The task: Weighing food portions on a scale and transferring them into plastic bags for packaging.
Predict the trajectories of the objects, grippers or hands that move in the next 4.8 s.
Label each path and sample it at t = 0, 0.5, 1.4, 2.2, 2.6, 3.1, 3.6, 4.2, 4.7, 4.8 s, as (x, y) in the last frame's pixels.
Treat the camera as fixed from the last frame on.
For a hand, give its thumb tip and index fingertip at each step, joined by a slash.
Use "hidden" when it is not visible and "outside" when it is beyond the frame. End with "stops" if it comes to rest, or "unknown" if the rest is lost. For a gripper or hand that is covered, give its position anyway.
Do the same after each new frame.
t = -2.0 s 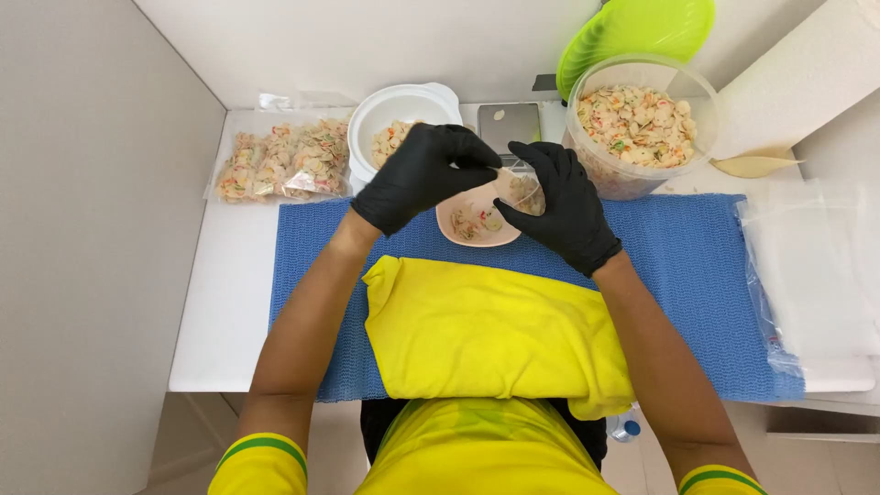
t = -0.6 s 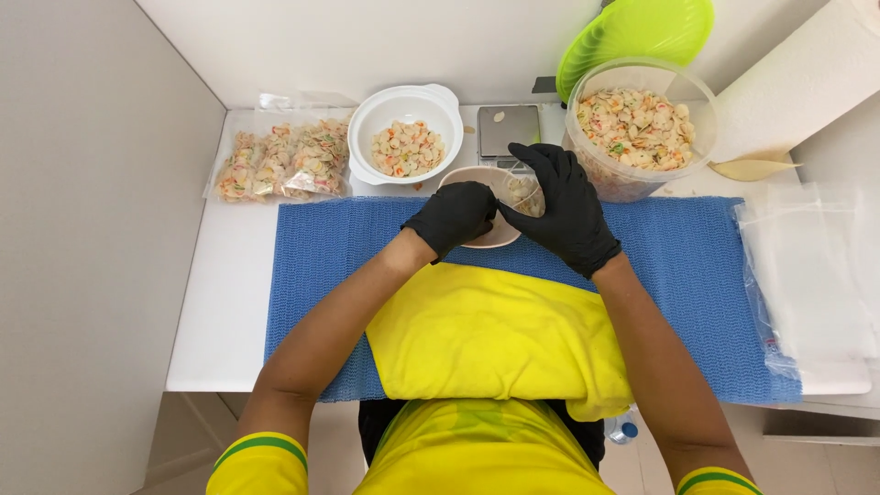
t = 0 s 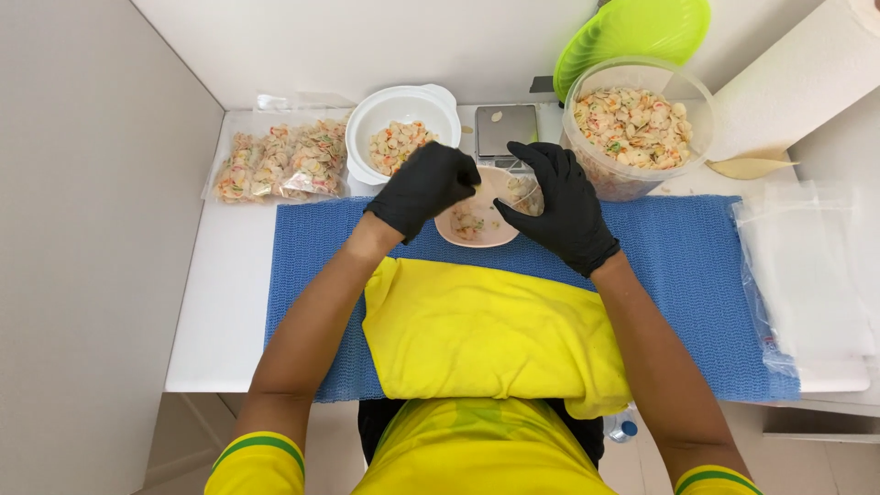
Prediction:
clear zip bag of dried food: (523, 193) (524, 191) (523, 194) (524, 192) (523, 192) (524, 192) (524, 189) (524, 192) (527, 191) (546, 173)
left hand: (477, 188)/(476, 182) (465, 187)/(471, 175) (515, 176)/(519, 162) (482, 224)/(481, 207) (482, 221)/(478, 206) (512, 167)/(528, 154) (478, 223)/(476, 204) (472, 190)/(476, 189) (508, 155)/(512, 125) (494, 150)/(495, 119)
right hand: (491, 205)/(509, 144) (493, 202)/(515, 141) (489, 200)/(512, 146) (491, 203)/(513, 140) (492, 205)/(510, 142) (493, 200)/(518, 143) (494, 201)/(514, 140) (493, 202)/(511, 141) (498, 198)/(522, 139) (518, 180)/(550, 118)

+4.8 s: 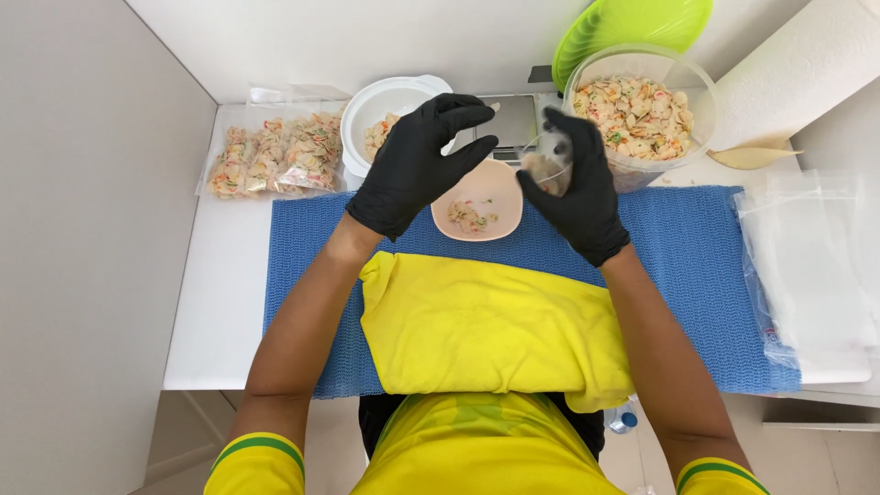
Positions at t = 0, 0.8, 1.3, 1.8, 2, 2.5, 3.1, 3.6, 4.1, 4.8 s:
pink bowl: (477, 201) (477, 201) (477, 201) (477, 201) (477, 201) (477, 201) (477, 201) (477, 201) (480, 221) (437, 156)
clear zip bag of dried food: (546, 165) (543, 172) (535, 178) (538, 173) (538, 173) (536, 177) (585, 175) (564, 180) (550, 180) (540, 181)
left hand: (493, 142)/(492, 110) (476, 211)/(478, 205) (498, 140)/(504, 123) (479, 220)/(483, 213) (482, 219)/(482, 211) (514, 149)/(518, 134) (394, 125)/(377, 65) (304, 76)/(302, 81) (450, 197)/(438, 197) (390, 117)/(396, 141)
right hand: (517, 173)/(549, 109) (505, 175)/(545, 119) (499, 188)/(529, 126) (503, 183)/(534, 121) (506, 179)/(535, 119) (503, 178)/(537, 121) (579, 156)/(615, 115) (544, 163)/(575, 120) (527, 165)/(559, 121) (518, 166)/(562, 113)

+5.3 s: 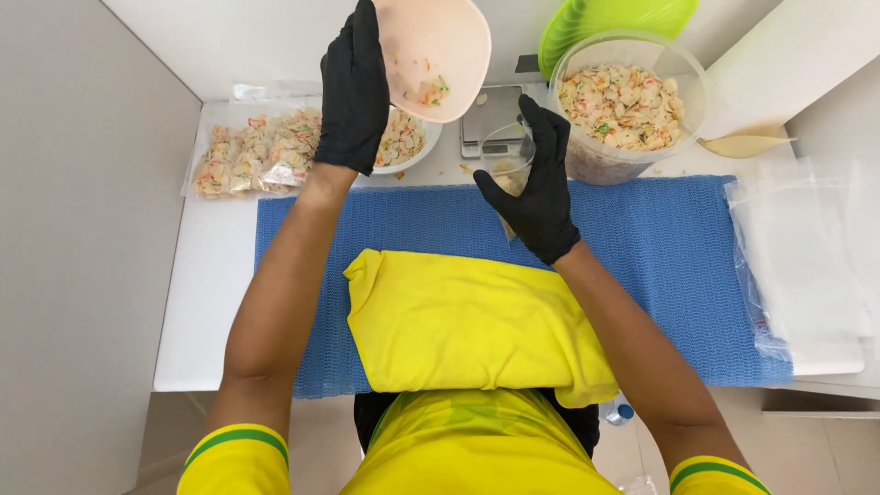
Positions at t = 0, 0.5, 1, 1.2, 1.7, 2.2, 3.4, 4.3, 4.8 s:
pink bowl: (432, 55) (520, 49) (549, 55) (546, 58) (555, 68) (521, 34) (502, 99) (472, 198) (472, 198)
clear zip bag of dried food: (507, 170) (506, 164) (510, 164) (511, 164) (512, 164) (515, 163) (560, 161) (572, 155) (567, 155)
left hand: (386, 55)/(362, 14) (487, 21)/outside (493, 87)/(502, 14) (493, 116)/(505, 32) (489, 128)/(505, 47) (425, 58)/(422, 1) (488, 65)/(499, 58) (482, 103)/(482, 94) (460, 113)/(468, 116)
right hand: (479, 169)/(520, 105) (474, 157)/(549, 90) (479, 158)/(564, 95) (480, 158)/(563, 101) (480, 161)/(565, 106) (483, 158)/(565, 95) (537, 147)/(601, 94) (554, 142)/(619, 93) (546, 143)/(608, 98)

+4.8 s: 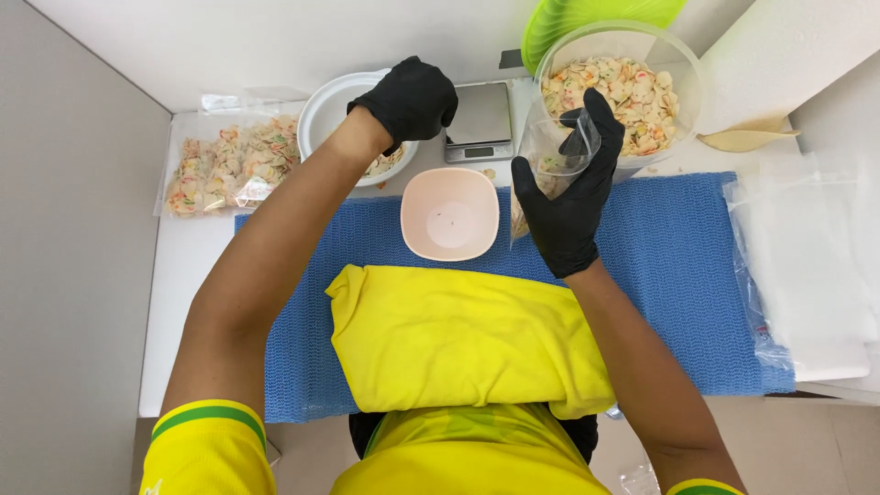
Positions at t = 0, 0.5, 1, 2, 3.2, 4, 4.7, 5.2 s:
pink bowl: (450, 213) (450, 213) (462, 217) (473, 90) stops
clear zip bag of dried food: (547, 168) (544, 168) (552, 165) (555, 167) (523, 174) (462, 206) (414, 192) (430, 198)
left hand: (442, 115)/(450, 117) (422, 111)/(426, 125) (456, 266)/(485, 173) (463, 180)/(459, 159) (285, 301)/(248, 311) (443, 266)/(377, 141) (418, 199)/(395, 140) (403, 185)/(391, 162)
right hand: (525, 154)/(587, 107) (518, 158)/(579, 104) (524, 141)/(605, 95) (524, 147)/(600, 95) (492, 158)/(556, 109) (452, 211)/(482, 122) (456, 166)/(457, 157) (456, 167)/(464, 170)

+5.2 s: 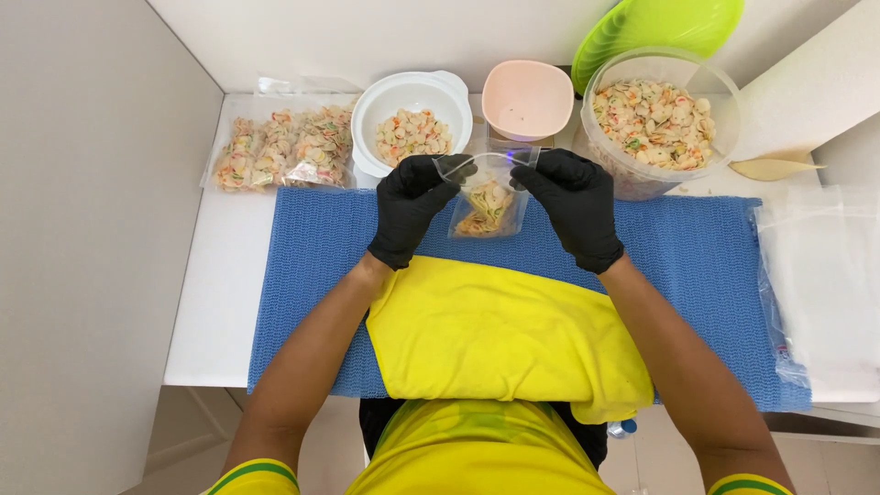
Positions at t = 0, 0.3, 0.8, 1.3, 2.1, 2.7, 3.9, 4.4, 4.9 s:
clear zip bag of dried food: (487, 197) (483, 203) (476, 212) (470, 220) (494, 141) (333, 112) (271, 128) (274, 125) (265, 135)
left hand: (463, 182)/(455, 159) (458, 178)/(452, 163) (467, 190)/(456, 174) (471, 194)/(464, 182) (397, 154)/(400, 111) (337, 120)/(307, 80) (263, 127)/(238, 121) (279, 132)/(253, 105) (297, 117)/(264, 86)
right hand: (514, 170)/(522, 174) (512, 176)/(521, 182) (498, 183)/(502, 169) (487, 191)/(488, 180) (529, 80)/(521, 74) unknown

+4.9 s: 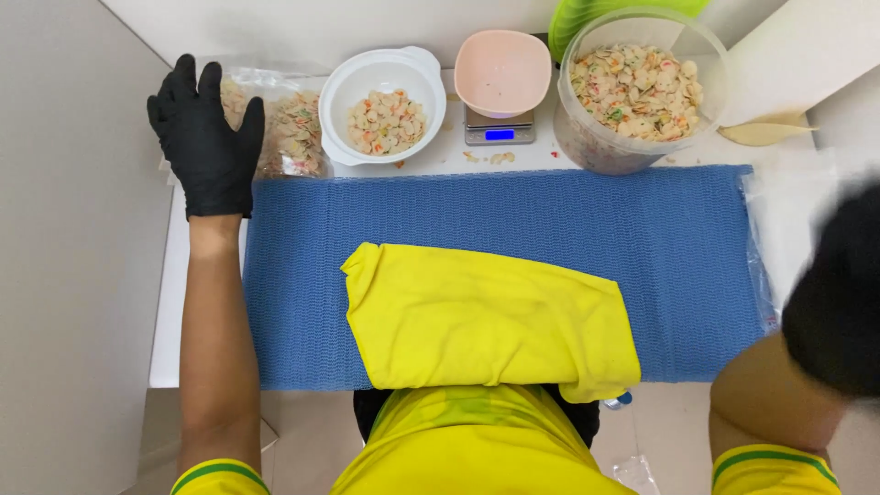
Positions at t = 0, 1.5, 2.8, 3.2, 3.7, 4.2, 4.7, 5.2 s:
handful of dried food flakes: hidden hidden (664, 62) outside (498, 91) stops
left hand: (259, 100)/(220, 68) (509, 286)/(522, 259) stops
right hand: (780, 54)/(785, 38) (580, 126)/(578, 84) (640, 76)/(649, 48) (572, 33)/(579, 15) (488, 75)/(483, 44) (638, 110)/(651, 71) (619, 126)/(609, 96) (612, 105)/(615, 75)

